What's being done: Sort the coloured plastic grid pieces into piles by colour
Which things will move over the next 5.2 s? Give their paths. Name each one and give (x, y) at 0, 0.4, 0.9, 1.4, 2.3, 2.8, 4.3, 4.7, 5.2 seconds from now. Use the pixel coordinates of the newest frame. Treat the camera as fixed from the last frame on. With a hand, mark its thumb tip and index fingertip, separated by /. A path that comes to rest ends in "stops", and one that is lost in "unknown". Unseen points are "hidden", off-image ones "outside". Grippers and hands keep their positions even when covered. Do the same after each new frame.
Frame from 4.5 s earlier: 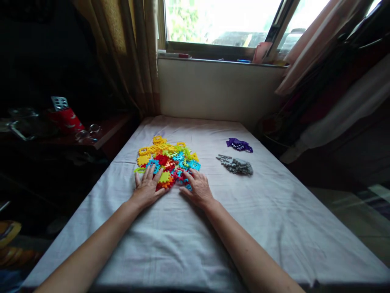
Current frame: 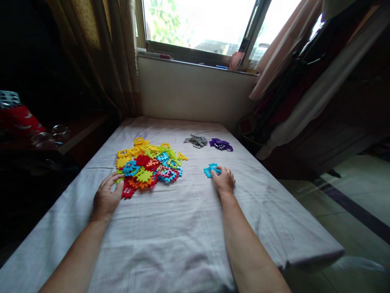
blue frame grid piece: hidden hidden hidden (179, 172) (211, 168) hidden hidden hidden hidden
blue frame grid piece: hidden hidden (167, 176) (167, 176) (167, 176) (167, 176) (210, 169) hidden hidden
right hand: (213, 171)/(215, 169) (206, 171)/(204, 168) (181, 179)/(181, 174) (180, 182)/(179, 178) (210, 169)/(214, 167) (200, 170)/(200, 168) (204, 170)/(204, 165) (165, 185)/(166, 175) (168, 182)/(166, 176)

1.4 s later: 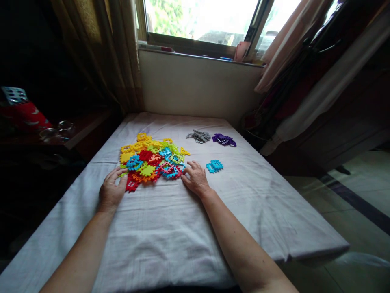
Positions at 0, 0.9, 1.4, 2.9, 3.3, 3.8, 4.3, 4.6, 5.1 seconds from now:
blue frame grid piece: (181, 167) (213, 163) hidden hidden hidden hidden hidden hidden hidden
blue frame grid piece: (170, 171) (170, 171) (170, 171) (212, 164) hidden hidden hidden hidden hidden
blue grid piece: hidden hidden hidden hidden hidden (166, 172) (170, 173) (207, 161) (213, 162)
right hand: (182, 176)/(182, 173) (213, 165)/(217, 162) (203, 165)/(202, 163) (207, 165)/(207, 161) (168, 179)/(168, 170) (171, 177)/(169, 171) (170, 177)/(170, 176) (202, 164)/(202, 163) (196, 168)/(195, 165)

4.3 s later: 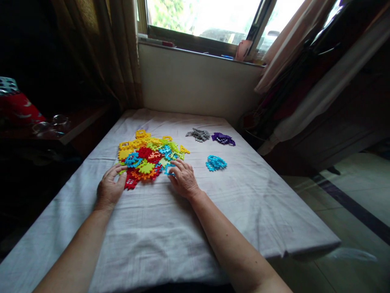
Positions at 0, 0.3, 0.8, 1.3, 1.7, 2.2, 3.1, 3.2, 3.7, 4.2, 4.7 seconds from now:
blue grid piece: (169, 170) (206, 159) (212, 160) hidden hidden hidden hidden hidden hidden hidden hidden
solid lime green grid piece: hidden hidden hidden (164, 163) (164, 165) (165, 167) (176, 167) stops
solid blue grid piece: hidden hidden hidden hidden (156, 170) (157, 171) (187, 158) (200, 155) (226, 162) (225, 162) (228, 160)
left hand: (124, 172)/(125, 168) (124, 172)/(125, 168) (124, 172)/(126, 168) (146, 182)/(147, 172) (148, 182)/(149, 173) (146, 181)/(146, 182) (143, 180)/(145, 180) (143, 180)/(144, 179) (121, 172)/(120, 164) (132, 162)/(131, 161) (132, 157)/(131, 157)
right hand: (170, 175)/(169, 173) (202, 162)/(201, 161) (195, 166)/(194, 163) (166, 176)/(165, 168) (161, 181)/(155, 176) (162, 175)/(161, 174) (190, 159)/(190, 162) (202, 156)/(201, 159) (220, 159)/(220, 163) (226, 159)/(224, 160) (227, 166)/(228, 161)

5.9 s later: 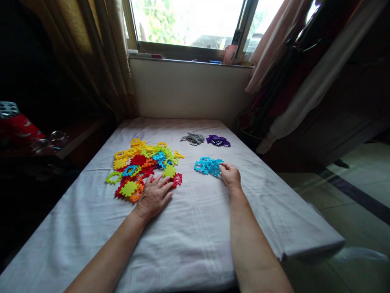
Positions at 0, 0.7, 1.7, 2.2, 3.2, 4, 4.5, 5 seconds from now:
red frame grid piece: (175, 180) (167, 188) stops
blue window grid piece: (159, 157) (160, 156) (185, 173) (215, 161) hidden hidden hidden hidden
blue frame grid piece: hidden hidden (160, 157) (161, 157) (164, 161) (214, 160) (217, 163) hidden
left hand: (171, 192)/(174, 185) (160, 166)/(165, 165) (182, 170)/(183, 171) (159, 163)/(159, 161) (158, 161)/(159, 160) (165, 165)/(165, 162) (160, 161)/(159, 159) (164, 168)/(164, 166)
right hand: (219, 166)/(218, 164) (222, 163)/(219, 162) (189, 171)/(188, 170) (222, 159)/(221, 160) (210, 163)/(207, 161) (218, 161)/(218, 162) stops

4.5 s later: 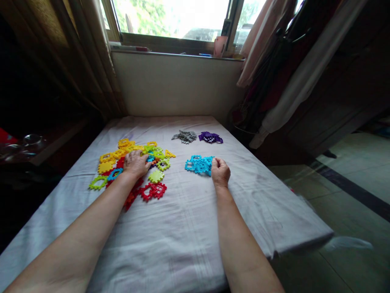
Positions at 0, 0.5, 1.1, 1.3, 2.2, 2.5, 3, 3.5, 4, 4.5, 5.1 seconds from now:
solid blue grid piece: (149, 159) (154, 163) (158, 162) (169, 170) (216, 165) (217, 165) (219, 167) hidden hidden hidden hidden
blue ring grid piece: (116, 174) (116, 174) (116, 174) (116, 174) (116, 173) (112, 168) (173, 171) (182, 172) (218, 166) (218, 167) (220, 169)
solid blue grid piece: hidden hidden hidden (151, 163) (151, 163) (151, 163) (151, 163) (151, 163) (152, 163) (153, 162) (176, 172)
left hand: (150, 163)/(148, 160) (153, 170)/(154, 167) (151, 161)/(152, 160) (163, 166)/(164, 165) (121, 177)/(119, 174) (113, 172)/(113, 171) (169, 176)/(172, 174) (179, 171)/(180, 173) (152, 168)/(152, 166) (151, 166)/(152, 166) (170, 173)/(170, 173)
right hand: (214, 159)/(212, 160) (211, 160)/(209, 160) (196, 162)/(193, 160) (179, 170)/(178, 165) (225, 164)/(225, 162) (225, 164)/(225, 160) (186, 171)/(184, 164) (186, 171)/(185, 170) (224, 163)/(221, 162) (224, 164)/(221, 163) (180, 170)/(179, 167)

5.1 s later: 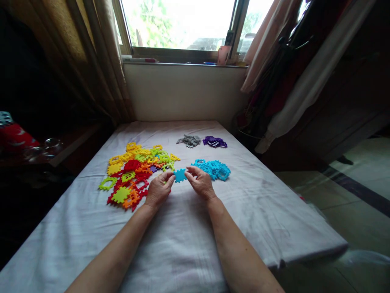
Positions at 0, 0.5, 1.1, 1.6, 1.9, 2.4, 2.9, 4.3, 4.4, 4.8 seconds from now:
solid blue grid piece: (180, 175) (214, 167) (214, 167) hidden hidden hidden hidden hidden hidden hidden
blue frame grid piece: hidden hidden hidden (152, 157) (174, 166) (215, 166) hidden hidden hidden hidden
bunch of blue grid pieces: (212, 169) (212, 169) (212, 169) (212, 169) (212, 169) (212, 169) (206, 163) (222, 159) stops
left hand: (174, 176)/(174, 175) (163, 170)/(159, 161) (152, 161)/(153, 161) (151, 159)/(150, 160) (172, 174)/(173, 173) (175, 179)/(178, 172) (153, 181)/(155, 174) (125, 172)/(130, 168) (119, 175)/(123, 171) (115, 185)/(117, 180)
right hand: (184, 173)/(183, 170) (220, 165)/(221, 163) (217, 164)/(216, 161) (213, 164)/(210, 161) (190, 170)/(190, 164) (213, 165)/(210, 163) (194, 167)/(202, 158) (173, 181)/(172, 177) (165, 187)/(166, 183) (162, 201)/(167, 190)

